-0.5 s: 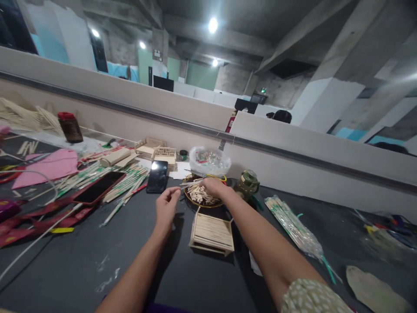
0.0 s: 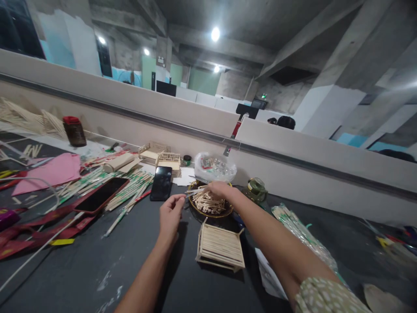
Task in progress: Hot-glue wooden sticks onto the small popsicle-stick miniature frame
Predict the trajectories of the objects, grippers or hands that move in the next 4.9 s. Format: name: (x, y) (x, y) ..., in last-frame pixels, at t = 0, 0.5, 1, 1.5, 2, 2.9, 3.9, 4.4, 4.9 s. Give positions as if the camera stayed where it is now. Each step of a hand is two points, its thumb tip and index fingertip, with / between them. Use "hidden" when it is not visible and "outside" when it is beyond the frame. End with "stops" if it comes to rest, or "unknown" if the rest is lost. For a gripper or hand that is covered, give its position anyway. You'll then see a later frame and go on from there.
long wooden stick: hidden hidden hidden hidden hidden hidden (222, 189) (236, 215) (230, 218)
left hand: (187, 197)/(186, 197) (184, 196)/(183, 196) (182, 195)/(181, 196) (187, 198)/(187, 199) (184, 196)/(183, 197) (182, 198)/(181, 198) (199, 205)/(199, 202) (211, 213)/(211, 210) (211, 213)/(208, 212)
right hand: (211, 194)/(204, 194) (208, 197)/(205, 198) (207, 189)/(209, 193) (212, 194)/(214, 199) (191, 188)/(193, 188) (200, 186)/(201, 181) (234, 182)/(233, 182) (266, 219)/(264, 219) (259, 224)/(258, 227)

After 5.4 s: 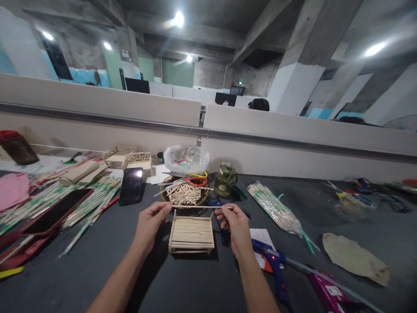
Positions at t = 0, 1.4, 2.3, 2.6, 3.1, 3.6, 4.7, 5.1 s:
right hand: (222, 206)/(223, 209) (222, 209)/(224, 211) (216, 212)/(213, 210) stops

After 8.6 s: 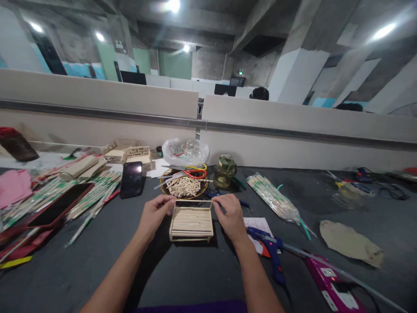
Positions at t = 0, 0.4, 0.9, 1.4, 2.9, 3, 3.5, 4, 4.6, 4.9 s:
long wooden stick: (194, 201) (193, 200) (193, 200) (194, 200) (191, 230) (191, 230) (163, 183) (171, 193) (191, 200) (188, 199)
left hand: (176, 201)/(177, 200) (176, 201)/(177, 200) (177, 201)/(177, 200) (176, 201)/(177, 200) (202, 235)/(212, 233) (202, 234)/(212, 232) (158, 194)/(157, 193) (170, 200)/(170, 200) (184, 209)/(184, 211) (182, 208)/(181, 211)
right hand: (216, 202)/(212, 202) (216, 203)/(212, 202) (216, 202)/(212, 202) (217, 202)/(212, 201) (216, 235)/(206, 233) (217, 235)/(209, 230) (220, 225)/(221, 197) (265, 226)/(263, 212) (267, 246)/(270, 226) (221, 219)/(232, 196)

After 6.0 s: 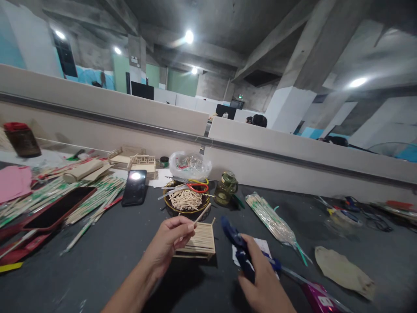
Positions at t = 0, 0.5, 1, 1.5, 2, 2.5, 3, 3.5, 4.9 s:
long wooden stick: (198, 218) (200, 247) (202, 260) (204, 263) (220, 257) (198, 240) (179, 226) (171, 212) (195, 224)
blue cutting pliers: (238, 246) (211, 257) (209, 267) (209, 269) (221, 278) (218, 270) (244, 225) (227, 214) (236, 210)
left hand: (196, 225)/(193, 227) (200, 245)/(195, 244) (198, 262)/(196, 254) (201, 268)/(197, 260) (215, 262)/(210, 264) (216, 253)/(207, 257) (189, 215)/(187, 214) (179, 209)/(176, 201) (196, 228)/(193, 229)
right hand: (247, 275)/(237, 237) (234, 281)/(216, 241) (234, 284)/(214, 245) (227, 285)/(213, 260) (220, 294)/(220, 281) (217, 289)/(216, 293) (240, 237)/(242, 225) (229, 225)/(232, 211) (205, 221)/(202, 224)

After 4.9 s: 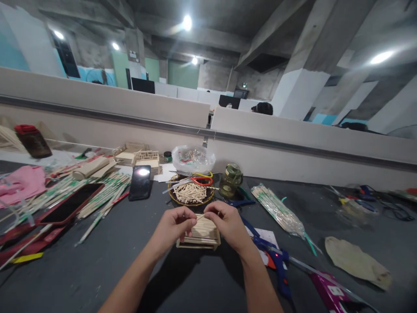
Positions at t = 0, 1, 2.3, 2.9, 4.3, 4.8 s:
long wooden stick: (199, 216) (201, 207) (203, 207) stops
left hand: (199, 220)/(196, 221) (187, 206)/(185, 206) (187, 206)/(186, 206) (187, 207)/(187, 206) (186, 210)/(187, 211) (186, 210)/(187, 211)
right hand: (209, 213)/(206, 216) (221, 207)/(218, 209) (222, 209)/(220, 210) stops

